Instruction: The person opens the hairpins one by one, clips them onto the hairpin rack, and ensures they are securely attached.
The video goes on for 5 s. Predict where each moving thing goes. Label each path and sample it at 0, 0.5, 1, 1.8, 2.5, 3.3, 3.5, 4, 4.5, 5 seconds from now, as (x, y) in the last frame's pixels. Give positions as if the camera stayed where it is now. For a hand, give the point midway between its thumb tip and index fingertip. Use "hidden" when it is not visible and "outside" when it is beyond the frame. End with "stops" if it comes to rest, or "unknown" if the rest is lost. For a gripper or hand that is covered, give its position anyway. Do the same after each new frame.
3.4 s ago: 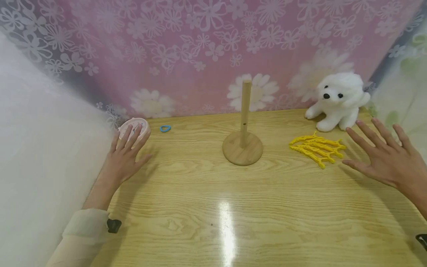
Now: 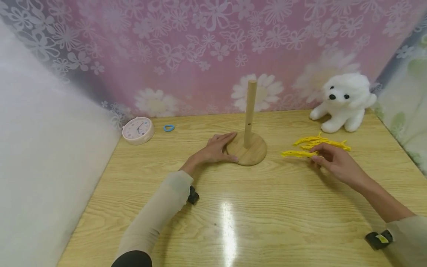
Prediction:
yellow hair clip: (300, 154) (289, 143) (277, 139) (261, 140) (252, 142) stops
right hand: (314, 156) (301, 145) (288, 140) (270, 140) (264, 142) (261, 144) (260, 144) (260, 144) (266, 141) (285, 139)

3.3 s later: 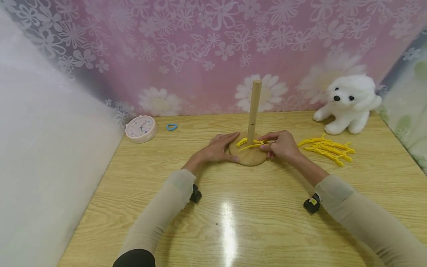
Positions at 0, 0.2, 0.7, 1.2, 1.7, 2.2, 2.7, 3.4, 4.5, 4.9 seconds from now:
yellow hair clip: (328, 154) (328, 154) (328, 154) (328, 154) (328, 154) (328, 154) (328, 154) (322, 154) (316, 159) (316, 159)
right hand: (264, 144) (263, 145) (263, 144) (269, 142) (288, 140) (316, 146) (334, 154) (339, 159) (334, 164) (334, 162)

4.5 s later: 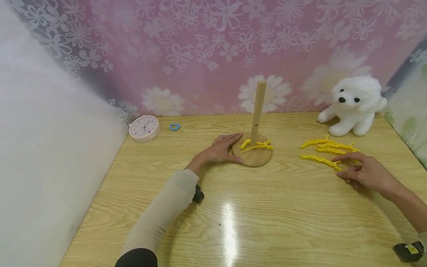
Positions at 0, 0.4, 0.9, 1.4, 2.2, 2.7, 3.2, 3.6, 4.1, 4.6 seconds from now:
yellow hair clip: (322, 160) (324, 161) (322, 156) (311, 142) (286, 135) (275, 135) (263, 137) (260, 139) (258, 140) (257, 141)
right hand: (338, 166) (338, 164) (335, 158) (326, 147) (300, 137) (287, 137) (278, 136) (275, 136) (271, 138) (270, 138)

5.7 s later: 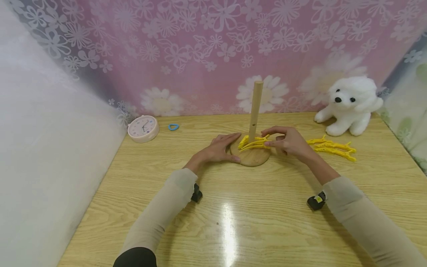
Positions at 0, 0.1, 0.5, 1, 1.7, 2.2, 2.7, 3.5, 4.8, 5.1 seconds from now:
yellow hair clip: (336, 152) (336, 152) (336, 152) (336, 152) (336, 152) (332, 151) (330, 155) (331, 152) (304, 131) (293, 130)
right hand: (268, 138) (270, 137) (286, 137) (313, 140) (345, 149) (348, 154) (344, 158) (348, 154) (321, 131) (309, 130)

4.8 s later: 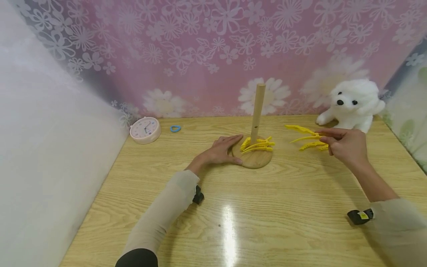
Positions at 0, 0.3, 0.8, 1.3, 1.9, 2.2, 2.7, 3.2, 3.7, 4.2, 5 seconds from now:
yellow hair clip: (306, 133) (295, 132) (276, 130) (263, 134) (258, 136) (257, 137) stops
right hand: (323, 133) (311, 133) (292, 130) (277, 132) (272, 134) (271, 135) (271, 136) (270, 136) (271, 136) (286, 134) (329, 141)

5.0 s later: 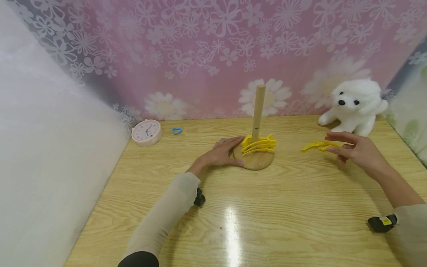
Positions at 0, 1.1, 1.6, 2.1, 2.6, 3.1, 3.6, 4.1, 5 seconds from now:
yellow hair clip: (335, 148) (335, 148) (335, 151) (337, 153) (332, 144) (316, 133) (304, 129) (293, 128) (276, 129)
right hand: (331, 142) (348, 147) (349, 152) (351, 153) (344, 143) (332, 135) (320, 131) (310, 128) (289, 127)

